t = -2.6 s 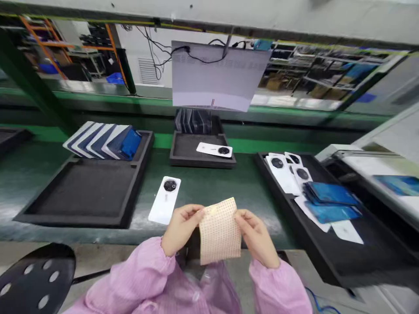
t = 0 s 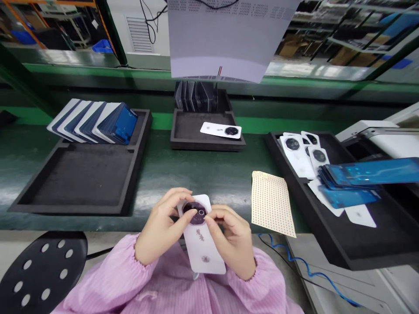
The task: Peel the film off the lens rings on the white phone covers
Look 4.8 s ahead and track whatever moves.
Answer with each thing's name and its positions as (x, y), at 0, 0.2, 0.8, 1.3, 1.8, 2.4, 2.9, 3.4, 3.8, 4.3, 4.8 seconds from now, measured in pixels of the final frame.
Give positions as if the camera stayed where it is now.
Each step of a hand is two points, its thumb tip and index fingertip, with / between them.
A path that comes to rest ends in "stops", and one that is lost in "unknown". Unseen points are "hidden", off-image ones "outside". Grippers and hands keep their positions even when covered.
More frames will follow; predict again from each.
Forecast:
white phone cover with black lens ring: (202, 235) (203, 232) (204, 229) (209, 232) (210, 226) (200, 221) (205, 221) (208, 221) stops
left hand: (193, 210)/(195, 203) (194, 207)/(193, 207) (197, 201)/(195, 196) (200, 204)/(199, 202) (200, 209)/(204, 212) (201, 216)/(202, 215) (202, 212)/(200, 202) (200, 199)/(204, 191) (201, 199)/(201, 195) stops
right hand: (209, 219)/(206, 221) (210, 216)/(206, 219) (213, 215)/(209, 218) (216, 218)/(212, 221) (220, 209)/(218, 211) (212, 209)/(212, 213) (217, 206)/(216, 209) (217, 209)/(214, 211) (217, 211)/(214, 212) stops

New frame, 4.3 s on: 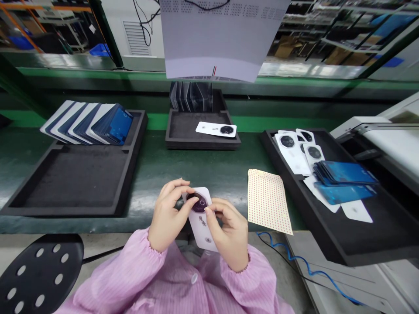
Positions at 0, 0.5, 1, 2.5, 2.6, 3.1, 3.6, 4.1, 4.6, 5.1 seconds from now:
white phone cover with black lens ring: (204, 219) (203, 220) (204, 221) (202, 217) (202, 217) (200, 239) (201, 253) (202, 255) (205, 257) (206, 258)
left hand: (193, 197)/(194, 193) (191, 197)/(194, 194) (191, 197)/(194, 193) (197, 199)/(186, 182) (198, 200)/(189, 185) (206, 212)/(206, 212) (206, 229)/(210, 214) (210, 235)/(210, 237) (212, 241)/(212, 242) (212, 246)/(211, 251)
right hand: (209, 210)/(206, 212) (209, 211)/(205, 213) (208, 212)/(204, 212) (209, 202)/(209, 206) (209, 202)/(208, 205) (230, 212)/(228, 213) (220, 221)/(216, 220) (214, 229)/(212, 234) (216, 238)/(211, 237) (218, 239)/(209, 238)

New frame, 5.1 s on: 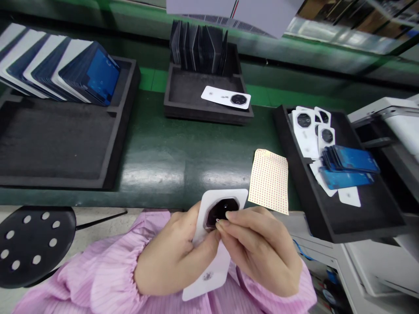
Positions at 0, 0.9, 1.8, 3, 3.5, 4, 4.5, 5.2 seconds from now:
white phone cover with black lens ring: (213, 245) (213, 249) (213, 250) (217, 256) (218, 254) (217, 252) (216, 250) (217, 246)
left hand: (218, 230)/(218, 236) (219, 238)/(222, 242) (218, 239)/(223, 240) (227, 235)/(232, 211) (226, 235)/(230, 216) (224, 234)/(227, 215) (227, 226)/(231, 218) (223, 231)/(232, 223)
right hand: (227, 224)/(220, 225) (229, 227)/(220, 231) (227, 226)/(220, 229) (248, 215)/(249, 196) (247, 216)/(253, 196) (245, 214)/(250, 194) (239, 225)/(226, 225) (231, 217)/(226, 226)

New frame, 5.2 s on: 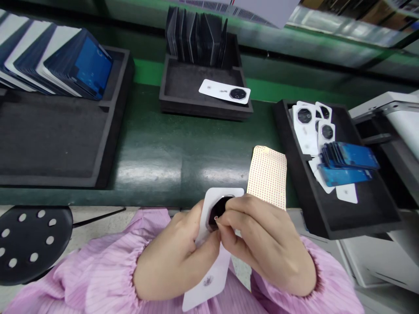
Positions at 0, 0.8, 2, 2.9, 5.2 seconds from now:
white phone cover with black lens ring: (211, 249) (213, 250) (217, 256) (204, 238) (238, 13)
left hand: (219, 232)/(228, 224) (223, 231)/(231, 226) (231, 235)/(233, 213) (220, 218)/(220, 199) (245, 10)/(240, 6)
right hand: (227, 219)/(222, 227) (231, 226)/(220, 224) (250, 224)/(244, 229) (223, 195)/(215, 188) unknown

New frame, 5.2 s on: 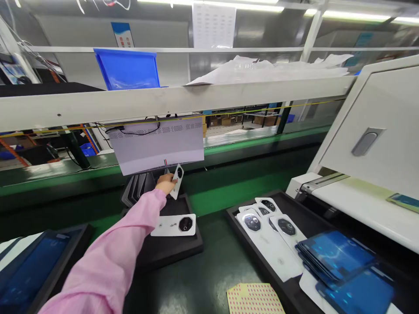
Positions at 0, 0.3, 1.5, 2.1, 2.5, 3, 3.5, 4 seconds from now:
white phone cover with black lens ring: (176, 181) (195, 230) outside outside outside outside hidden outside
white phone cover with black lens ring: (174, 225) (174, 225) (174, 225) (174, 225) (172, 231) (179, 238) outside outside
left hand: (179, 180)/(177, 177) (181, 233)/(187, 230) unknown

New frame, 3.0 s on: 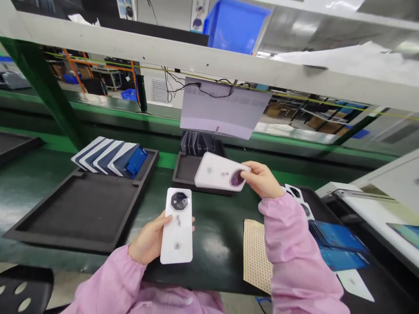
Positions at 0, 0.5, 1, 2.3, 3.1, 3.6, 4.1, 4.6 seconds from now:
sheet of small red stickers: (257, 255) (257, 255) (257, 255) (257, 255) (257, 255) (267, 237) (257, 220) (251, 212)
white phone cover with black lens ring: (177, 225) (187, 251) (221, 216) (214, 135) hidden hidden hidden hidden
white phone cover with black lens ring: (222, 174) (184, 248) (213, 215) (214, 138) hidden hidden hidden hidden
left hand: (176, 215)/(186, 207) (204, 246)/(210, 236) (220, 204)/(228, 210) (234, 193)/(242, 193) (236, 191)/(243, 195) (240, 197)/(242, 196) (241, 218)/(249, 211) (231, 212)/(237, 204)
right hand: (234, 172)/(231, 170) (200, 226)/(192, 199) (244, 214)/(249, 214) (212, 136)/(213, 137) (209, 139)/(211, 139) (268, 213)/(269, 207) (249, 232)/(263, 225) (234, 235)/(248, 219)

